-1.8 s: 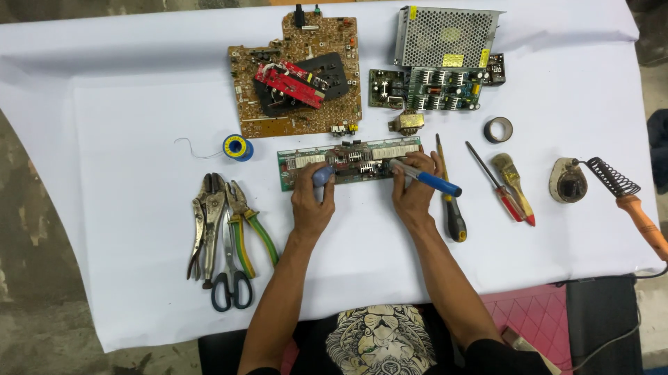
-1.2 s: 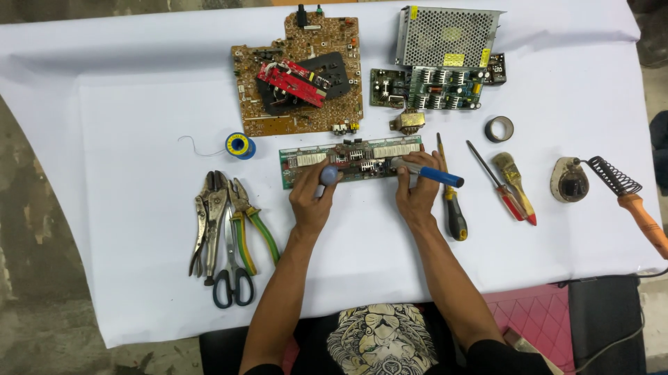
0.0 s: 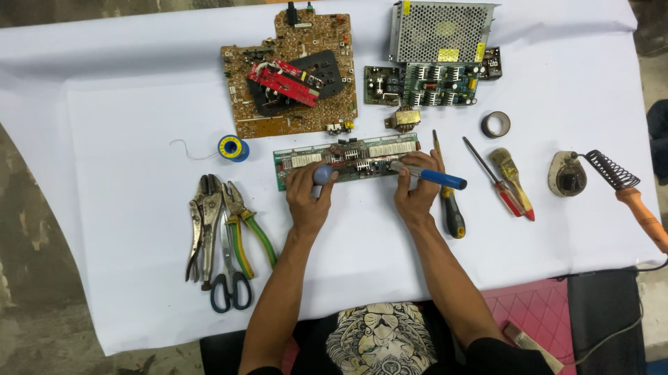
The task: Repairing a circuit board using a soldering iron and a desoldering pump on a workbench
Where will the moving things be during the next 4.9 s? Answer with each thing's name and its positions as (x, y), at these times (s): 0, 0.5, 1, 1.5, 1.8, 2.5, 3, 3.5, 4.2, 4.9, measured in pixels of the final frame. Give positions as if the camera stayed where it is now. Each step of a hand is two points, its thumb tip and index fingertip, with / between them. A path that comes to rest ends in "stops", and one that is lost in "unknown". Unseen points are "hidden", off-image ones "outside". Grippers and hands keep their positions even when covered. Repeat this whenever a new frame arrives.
blue and silver desoldering pump: (429, 175) (421, 177) (430, 171) (437, 161) (429, 175) stops
screwdriver with round pale blue handle: (324, 175) (325, 176) (327, 176) (294, 170) (306, 170) (322, 176) (301, 169) (298, 171) (296, 170) (289, 170)
left hand: (337, 174)/(324, 163) (341, 174)/(328, 164) (340, 174)/(328, 165) (308, 170)/(284, 154) (317, 168)/(298, 154) (333, 176)/(317, 161) (313, 172)/(296, 162) (311, 172)/(293, 163) (305, 172)/(287, 163) (301, 171)/(280, 162)
right hand: (404, 167)/(405, 163) (394, 166)/(398, 163) (404, 165)/(406, 162) (406, 154)/(407, 150) (401, 166)/(406, 164) stops

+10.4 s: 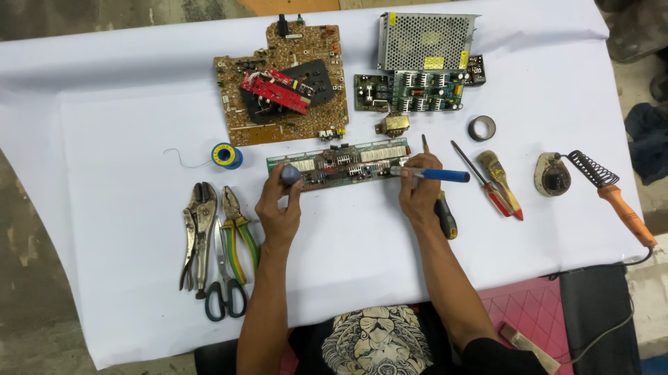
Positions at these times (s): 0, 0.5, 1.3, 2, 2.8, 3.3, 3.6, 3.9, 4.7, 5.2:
blue and silver desoldering pump: (430, 173) (423, 178) (410, 151) (390, 149) (406, 180) (406, 183) (408, 182) (415, 181) (419, 181) (408, 173)
screwdriver with round pale blue handle: (289, 175) (278, 174) (278, 176) (279, 176) (278, 175) (282, 179) (279, 177) (282, 177) (278, 178) (271, 176)
left hand: (299, 182)/(281, 165) (286, 178)/(267, 166) (291, 178)/(267, 170) (291, 179)/(270, 172) (288, 181)/(269, 169) (294, 179)/(272, 171) (291, 178)/(270, 168) (294, 179)/(275, 170) (290, 177)/(269, 169) (284, 178)/(264, 167)
right hand: (404, 167)/(408, 166) (394, 170)/(402, 168) (378, 147)/(387, 146) (364, 149)/(369, 148) (377, 174)/(382, 171) (377, 177)/(382, 172) (381, 175)/(387, 173) (391, 170)/(396, 168) (393, 170)/(398, 168) (380, 164)/(386, 162)

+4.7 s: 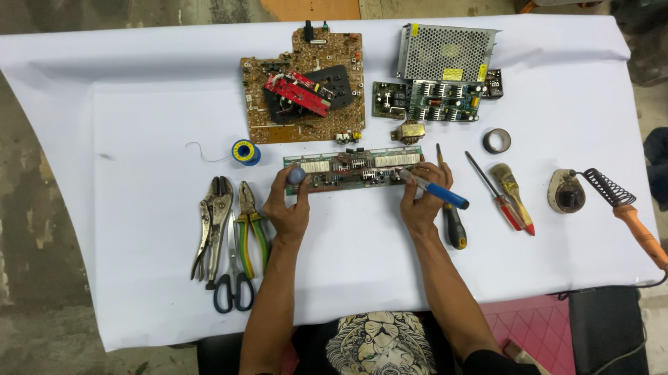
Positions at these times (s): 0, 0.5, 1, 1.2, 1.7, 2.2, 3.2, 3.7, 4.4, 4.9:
blue and silver desoldering pump: (433, 189) (423, 180) (406, 159) (409, 156) (403, 155) (405, 148) (405, 159) (403, 157) (408, 163) (414, 171)
screwdriver with round pale blue handle: (295, 176) (289, 174) (294, 175) (293, 174) (294, 176) (295, 172) (299, 174) (307, 178) (316, 178) (318, 178)
left hand: (307, 177)/(288, 167) (302, 176)/(284, 164) (304, 176)/(287, 166) (304, 177)/(285, 167) (307, 177)/(287, 169) (301, 175)/(287, 159) (307, 178)/(293, 159) (318, 182)/(303, 166) (323, 184)/(312, 167) (327, 185)/(316, 171)
right hand: (408, 176)/(413, 174) (396, 169)/(401, 168) (381, 155)/(388, 154) (384, 155)/(388, 154) (381, 152)/(384, 151) (381, 153)/(384, 148) (380, 160)/(381, 153) (381, 158)/(381, 152) (384, 165)/(386, 160) (386, 171)/(393, 165)

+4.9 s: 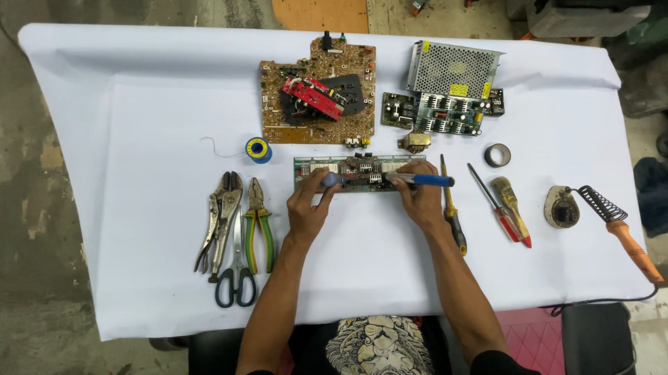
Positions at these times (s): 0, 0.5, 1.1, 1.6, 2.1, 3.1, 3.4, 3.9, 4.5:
blue and silver desoldering pump: (420, 179) (433, 178) (437, 197) (440, 193) (443, 193) (443, 181) (442, 184) (437, 187) (439, 180)
left hand: (337, 186)/(328, 172) (331, 182)/(318, 166) (328, 182)/(314, 168) (331, 182)/(317, 172) (333, 181)/(319, 168) (325, 179)/(313, 164) (329, 181)/(314, 168) (329, 181)/(312, 171) (335, 183)/(319, 171)
right hand: (393, 178)/(399, 172) (409, 180)/(411, 177) (413, 187)/(417, 180) (417, 183)/(424, 182) (417, 182)/(424, 181) (422, 184)/(436, 166) (414, 181)/(434, 172) (408, 180)/(420, 178) (407, 177)/(413, 176)

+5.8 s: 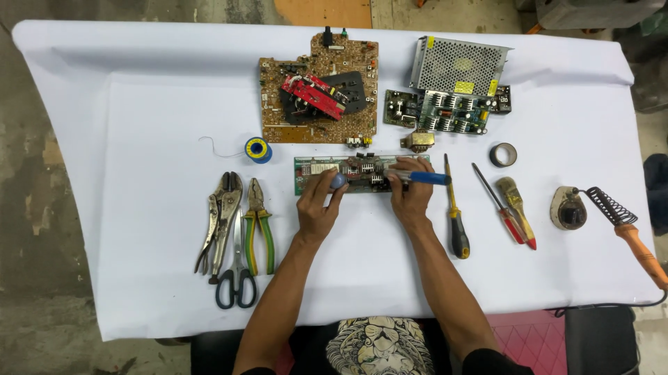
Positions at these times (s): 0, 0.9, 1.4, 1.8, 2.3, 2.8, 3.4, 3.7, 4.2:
blue and silver desoldering pump: (416, 176) (418, 175) (416, 175) (419, 171) (414, 161) (412, 162) (414, 160) stops

